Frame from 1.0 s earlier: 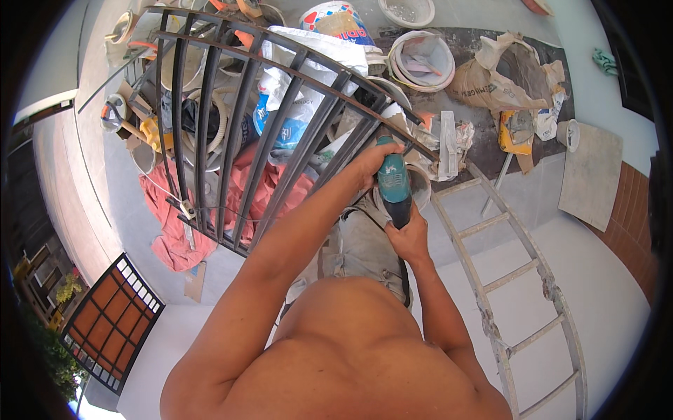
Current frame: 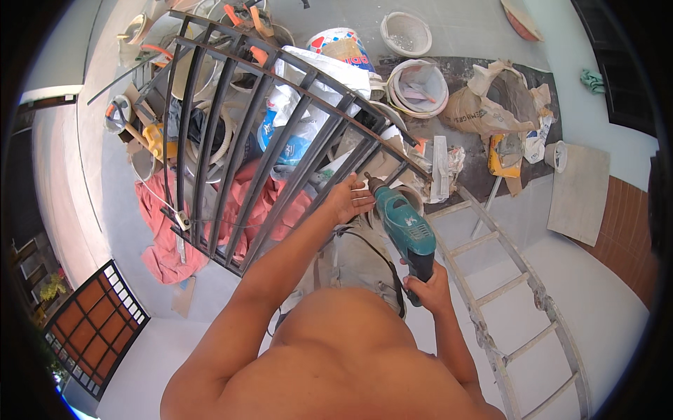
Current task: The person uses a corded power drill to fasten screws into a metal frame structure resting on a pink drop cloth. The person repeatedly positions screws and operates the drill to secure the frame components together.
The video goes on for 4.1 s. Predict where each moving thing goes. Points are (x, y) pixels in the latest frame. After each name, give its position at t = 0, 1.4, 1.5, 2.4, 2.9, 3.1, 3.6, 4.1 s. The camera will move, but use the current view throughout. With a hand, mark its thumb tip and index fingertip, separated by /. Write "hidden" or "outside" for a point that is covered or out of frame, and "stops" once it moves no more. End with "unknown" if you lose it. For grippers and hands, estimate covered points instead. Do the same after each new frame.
teal corded power drill: (406, 227) (358, 258) (355, 262) (367, 181) (363, 177) (362, 176) (358, 172) (372, 194)
left hand: (357, 173)/(368, 186) (155, 236)/(167, 225) (157, 230)/(171, 221) (372, 154)/(373, 157) (367, 150)/(368, 154) (363, 148)/(366, 156) (359, 138)/(367, 150) (333, 154)/(352, 171)
right hand: (409, 281)/(408, 262) (401, 297)/(391, 284) (394, 298)/(386, 285) (378, 224)/(388, 186) (373, 222)/(384, 183) (375, 221)/(386, 180) (366, 214)/(380, 172) (384, 247)/(388, 212)

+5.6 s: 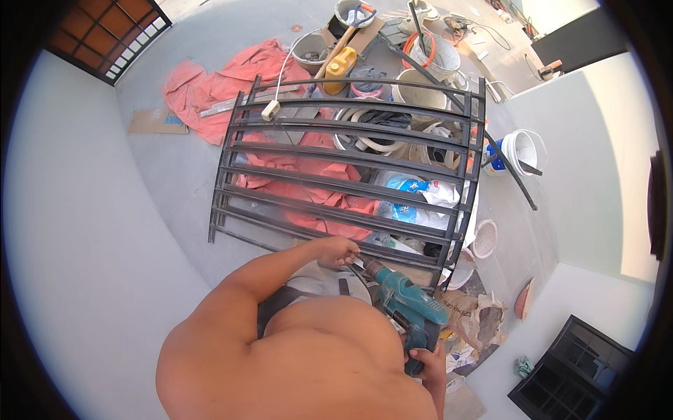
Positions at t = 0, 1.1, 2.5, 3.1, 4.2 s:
teal corded power drill: (411, 301) (403, 289) (436, 234) (441, 229) (415, 292)
left hand: (358, 251)/(353, 256) (393, 251)/(384, 265) (452, 221)/(445, 230) (457, 218)/(449, 225) (349, 232)/(347, 236)
right hand: (413, 351)/(406, 339) (396, 328)/(399, 314) (420, 258)/(444, 252) (424, 246)/(448, 247) (414, 336)/(407, 325)

